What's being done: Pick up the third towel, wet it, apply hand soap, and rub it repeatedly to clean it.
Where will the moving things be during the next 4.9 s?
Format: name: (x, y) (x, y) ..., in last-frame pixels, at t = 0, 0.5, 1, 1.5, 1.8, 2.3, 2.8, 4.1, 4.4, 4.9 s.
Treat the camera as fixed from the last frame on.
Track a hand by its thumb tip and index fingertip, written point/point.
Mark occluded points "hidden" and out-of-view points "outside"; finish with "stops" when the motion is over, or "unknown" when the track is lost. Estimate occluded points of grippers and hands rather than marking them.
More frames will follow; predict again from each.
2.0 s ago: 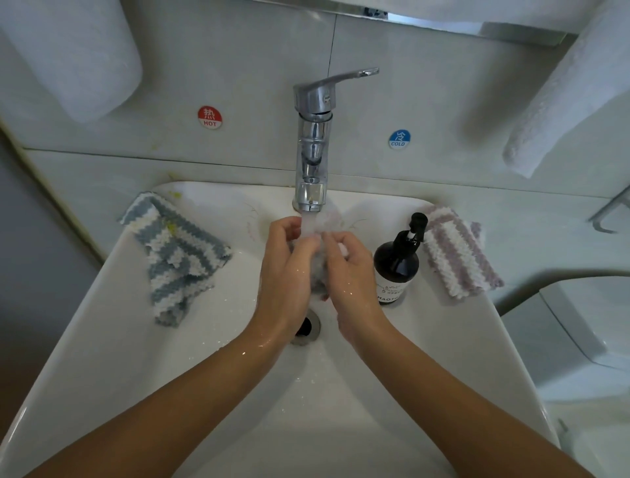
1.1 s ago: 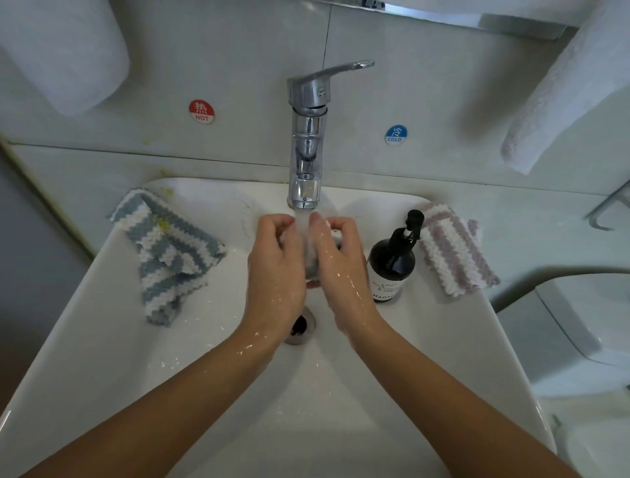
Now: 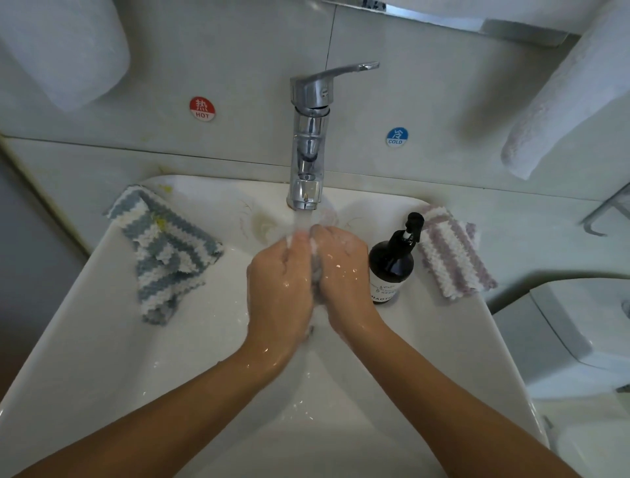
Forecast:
blue and white striped towel: (315, 262) (304, 250) (299, 259) (301, 260) (296, 260) (312, 246) (294, 263) (310, 270) (308, 270) (306, 265)
chrome faucet lever: (334, 75) (334, 75) (334, 75) (334, 75) (334, 75) (334, 75) (334, 75) (339, 89) stops
left hand: (297, 231)/(319, 259) (295, 229)/(289, 214) (287, 223)/(306, 253) (287, 222)/(310, 252) (277, 219)/(295, 236) (302, 227)/(302, 219) (291, 232)/(310, 254) (295, 228)/(298, 255) (293, 224)/(298, 249) (294, 231)/(308, 255)
right hand: (309, 228)/(306, 250) (312, 229)/(310, 213) (296, 223)/(285, 251) (305, 226)/(289, 250) (293, 218)/(277, 240) (317, 237)/(315, 219) (303, 232)/(287, 258) (346, 164)/(382, 78) (308, 220)/(307, 214) (307, 229)/(299, 258)

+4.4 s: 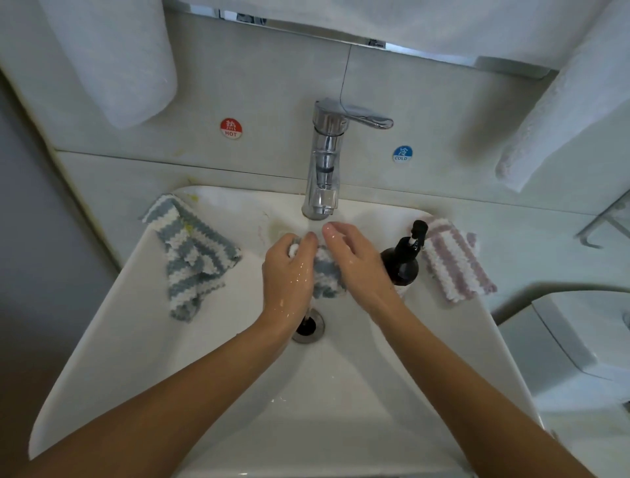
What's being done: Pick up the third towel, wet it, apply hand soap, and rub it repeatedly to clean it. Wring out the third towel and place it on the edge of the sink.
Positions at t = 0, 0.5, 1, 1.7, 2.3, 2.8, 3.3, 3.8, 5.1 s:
blue and white striped towel: (323, 270) (321, 266) (323, 261) (335, 257) (334, 258) (340, 247) (323, 249) (339, 250) (344, 268)
left hand: (310, 229)/(314, 252) (311, 235)/(323, 257) (311, 234)/(325, 261) (329, 232)/(334, 236) (323, 231)/(342, 259) (326, 222)/(341, 256) (318, 212)/(320, 213) (335, 218)/(342, 252) (327, 227)/(316, 254)
right hand: (325, 224)/(322, 220) (322, 233)/(315, 260) (326, 234)/(319, 259) (343, 230)/(337, 249) (339, 229)/(342, 262) (348, 219)/(345, 247) (329, 217)/(317, 229) (348, 211)/(329, 244) (354, 227)/(363, 236)

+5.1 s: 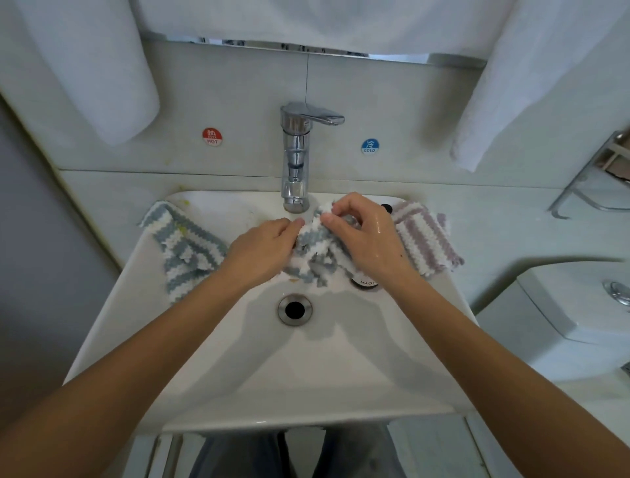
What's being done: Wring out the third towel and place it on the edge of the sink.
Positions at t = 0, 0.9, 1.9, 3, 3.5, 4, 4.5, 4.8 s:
blue and white striped towel: (317, 250) (320, 261) (296, 261) (293, 267) (291, 254) (297, 253) (299, 249) (303, 253)
left hand: (299, 216)/(295, 242) (264, 223)/(270, 232) (223, 214)/(221, 203) (208, 214)/(223, 213) (212, 221)/(233, 215) (231, 222)/(235, 215) (235, 233)/(231, 230) (237, 228)/(240, 236)
right hand: (320, 213)/(329, 220) (330, 208)/(342, 209) (362, 223)/(355, 197) (360, 225)/(354, 205) (360, 222)/(352, 224) (362, 227)/(363, 215) (369, 227)/(372, 232) (372, 220)/(378, 233)

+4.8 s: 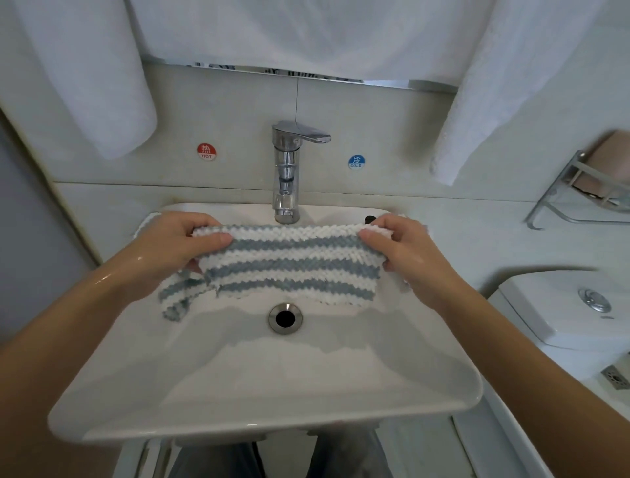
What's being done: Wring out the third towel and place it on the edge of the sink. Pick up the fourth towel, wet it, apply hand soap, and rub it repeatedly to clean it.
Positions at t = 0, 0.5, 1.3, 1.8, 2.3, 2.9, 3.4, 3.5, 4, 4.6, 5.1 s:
blue and white striped towel: (293, 261) (315, 277) (409, 286) (438, 262) (419, 267) (420, 266) (421, 269) (415, 271) stops
blue and white striped towel with yellow stain: (182, 284) (182, 284) (182, 284) (182, 284) (182, 284) (182, 284) (182, 284) (182, 284) (182, 284) (185, 258) (274, 273)
left hand: (231, 238)/(233, 245) (298, 263)/(300, 256) (389, 277)/(378, 243) (425, 274)/(438, 237) (418, 265)/(415, 241) (429, 280)/(416, 239) (424, 288)/(422, 252) (403, 292)/(408, 265) (195, 253)/(195, 238) (167, 241)/(188, 217) (246, 264)/(286, 246)
right hand: (358, 230)/(363, 243) (332, 251)/(332, 259) (449, 270)/(432, 273) (467, 225)/(460, 219) (441, 243)/(436, 245) (424, 264)/(422, 239) (424, 270)/(426, 246) (426, 265)/(423, 248) (282, 279)/(275, 279) (272, 283)/(265, 291) (285, 266)/(289, 245)

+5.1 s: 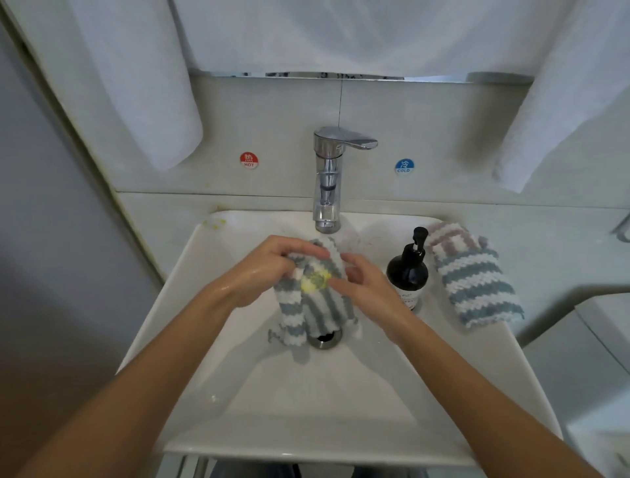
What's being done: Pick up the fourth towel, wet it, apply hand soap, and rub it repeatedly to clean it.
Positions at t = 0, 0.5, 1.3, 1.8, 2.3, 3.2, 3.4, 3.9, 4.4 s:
blue and white striped towel with yellow stain: (313, 293) (322, 303) (317, 297) (305, 308) (306, 309) (308, 327) (310, 327) (321, 319) (391, 306)
left hand: (284, 275)/(327, 259) (309, 265)/(328, 254) (342, 281)/(339, 269) (340, 287)/(333, 260) (342, 281)/(337, 263) (334, 314)/(341, 300) (331, 315)/(340, 301) (341, 303)/(346, 281) (406, 279)/(403, 262)
right hand: (325, 279)/(329, 256) (345, 277)/(335, 276) (367, 225)/(372, 233) (346, 145)/(360, 133) (345, 124)/(357, 125) (348, 146)/(347, 123) (347, 164)/(346, 129) (379, 188)/(378, 142) (405, 259)/(411, 221)

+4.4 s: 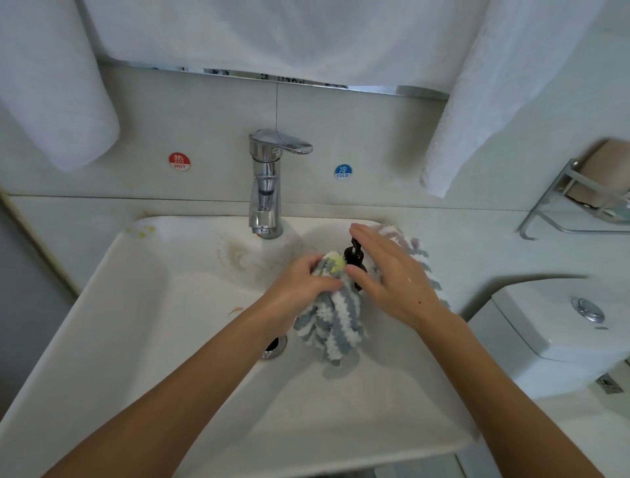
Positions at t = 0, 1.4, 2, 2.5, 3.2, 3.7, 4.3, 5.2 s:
blue and white striped towel with yellow stain: (332, 310) (342, 300) (315, 289) (271, 280) (264, 285) (282, 294) (269, 295) (279, 295)
left hand: (345, 282)/(343, 265) (355, 273)/(344, 251) (322, 273)/(322, 242) (266, 274)/(283, 243) (262, 267)/(249, 261) (291, 262)/(290, 263) (276, 272)/(251, 288) (264, 250)/(282, 275)
right hand: (344, 263)/(349, 225) (353, 258)/(351, 225) (351, 259)/(349, 225) (275, 266)/(291, 238) (286, 267)/(293, 276) (288, 243)/(307, 256) (287, 263)/(302, 266) (273, 242)/(281, 267)

